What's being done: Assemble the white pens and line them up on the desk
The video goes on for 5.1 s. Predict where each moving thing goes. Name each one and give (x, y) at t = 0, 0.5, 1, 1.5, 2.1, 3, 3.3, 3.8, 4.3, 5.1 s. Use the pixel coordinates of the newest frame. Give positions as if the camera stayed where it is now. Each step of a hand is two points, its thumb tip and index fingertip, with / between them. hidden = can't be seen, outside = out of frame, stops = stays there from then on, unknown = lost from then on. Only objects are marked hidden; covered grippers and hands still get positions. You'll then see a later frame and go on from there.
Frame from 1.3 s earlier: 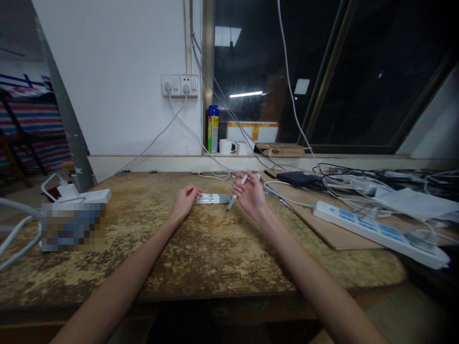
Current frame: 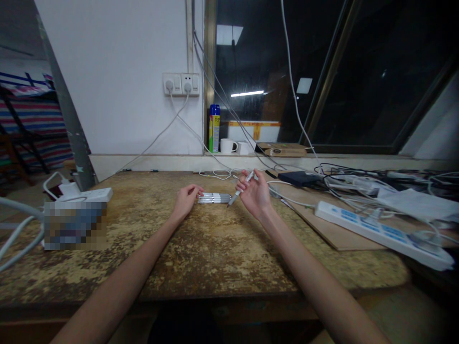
white pen with grey grip: (242, 188) (241, 189) (241, 189) (242, 189) (223, 193) (215, 217) (217, 227) stops
left hand: (199, 188)/(204, 192) (200, 189)/(204, 192) (200, 189)/(204, 192) (200, 189)/(204, 192) (210, 190)/(212, 190) (202, 218)/(205, 217) (203, 229)/(205, 227) (205, 224)/(205, 226) (196, 205)/(201, 202) (197, 207)/(203, 204)
right hand: (254, 169)/(247, 173) (252, 170)/(247, 173) (252, 170)/(248, 172) (255, 168)/(249, 174) (220, 196)/(222, 192) (226, 220)/(228, 222) (229, 230)/(231, 230) (226, 223)/(227, 224) (232, 203)/(229, 201) (232, 204)/(228, 202)

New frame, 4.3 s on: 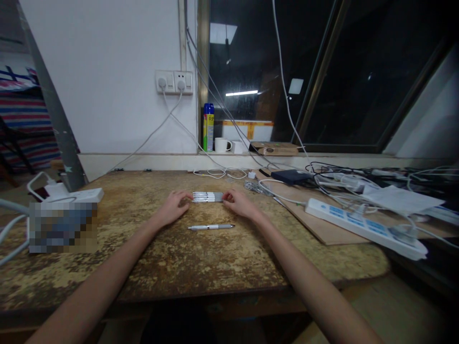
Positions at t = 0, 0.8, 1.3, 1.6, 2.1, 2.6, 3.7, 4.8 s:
left hand: (190, 204)/(195, 201) (191, 207)/(197, 204) (192, 206)/(197, 202) (210, 200)/(211, 196) (209, 198)/(209, 196) (206, 198)/(207, 199) (206, 196)/(207, 201) (202, 192)/(201, 202)
right hand: (226, 202)/(223, 200) (226, 203)/(222, 201) (221, 201)/(222, 202) (221, 195)/(221, 195) (215, 199)/(214, 201) (215, 200)/(215, 201) (213, 194)/(210, 200) (216, 192)/(216, 189)

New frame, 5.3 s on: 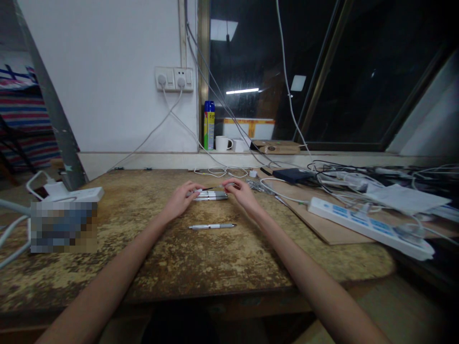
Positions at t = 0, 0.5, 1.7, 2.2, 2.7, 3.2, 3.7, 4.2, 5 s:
white pen with grey grip: (206, 190) (204, 193) (193, 191) (192, 191) (193, 191) (193, 190) (195, 188) (197, 189) (202, 194)
right hand: (226, 186)/(222, 185) (218, 191)/(217, 195) (226, 182)/(226, 181) (226, 182)/(226, 181) (226, 182)/(225, 180) (227, 181)/(224, 179) (229, 178)/(227, 184) (231, 177)/(228, 187) (217, 189)/(216, 198)

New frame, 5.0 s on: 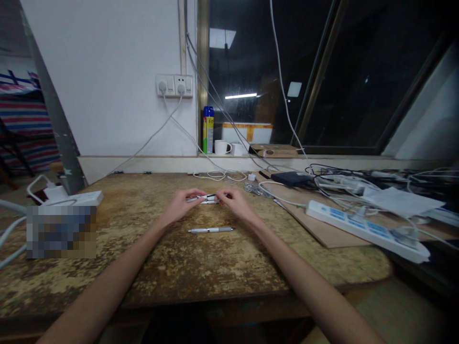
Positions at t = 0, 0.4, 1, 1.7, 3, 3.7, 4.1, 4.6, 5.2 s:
left hand: (205, 199)/(208, 197) (207, 198)/(209, 197) (204, 196)/(205, 195) (210, 201)/(213, 199) (211, 202)/(214, 200) (209, 200)/(212, 198) (210, 196)/(207, 186) (204, 193)/(201, 188) (205, 190)/(209, 193)
right hand: (216, 193)/(215, 202) (216, 193)/(215, 202) (225, 188)/(221, 186) (214, 195)/(214, 193) (217, 196)/(212, 196) (213, 195)/(211, 196) (216, 191)/(212, 192) (215, 192)/(210, 192) (216, 188)/(210, 190)

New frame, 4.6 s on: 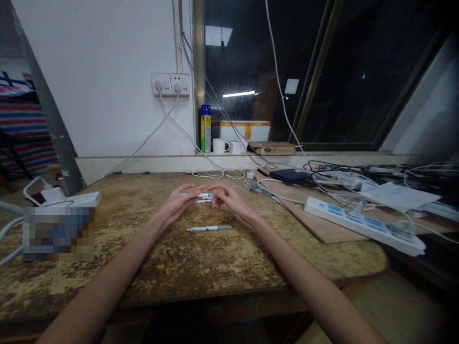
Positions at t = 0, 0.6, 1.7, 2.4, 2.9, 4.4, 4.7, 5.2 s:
white pen with grey grip: (204, 195) (199, 203) (238, 190) (238, 190) (237, 190) (233, 190) (216, 192) (211, 199)
left hand: (202, 192)/(199, 187) (203, 188)/(207, 192) (201, 197)/(204, 204) (199, 196)/(203, 204) (199, 196)/(202, 204) (202, 196)/(205, 200) (207, 195)/(210, 184) (203, 195)/(202, 197)
right hand: (213, 191)/(208, 190) (213, 187)/(208, 188) (253, 167)/(246, 177) (252, 171)/(250, 175) (249, 170)/(246, 173) (239, 174)/(240, 176) (214, 189)/(212, 190) (219, 193)/(218, 198)

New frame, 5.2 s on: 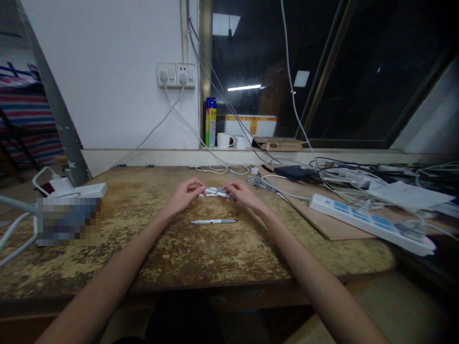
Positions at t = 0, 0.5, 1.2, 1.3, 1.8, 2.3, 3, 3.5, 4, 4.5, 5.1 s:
white pen with grey grip: (214, 192) (211, 208) (213, 218) stops
white pen with grey grip: (213, 195) (213, 195) (213, 195) (213, 195) (213, 195) (213, 195) (210, 197) (210, 193) (213, 190) (214, 185) (211, 185)
left hand: (207, 188)/(206, 190) (201, 209)/(204, 210) (198, 202)/(196, 207) (194, 195)/(191, 203) (195, 195)/(187, 204) (191, 197)/(188, 201) (198, 197)/(200, 195) (206, 196)/(208, 193) (211, 190)/(212, 190) (203, 193)/(211, 192) (202, 193)/(206, 193)
right hand: (223, 187)/(222, 191) (222, 210)/(222, 213) (224, 203)/(220, 207) (232, 197)/(227, 200) (232, 190)/(231, 190) (233, 191)/(229, 191) (228, 197)/(225, 195) (221, 193)/(220, 193) (223, 191)/(221, 192) (228, 196)/(221, 194) (218, 195)/(217, 193)

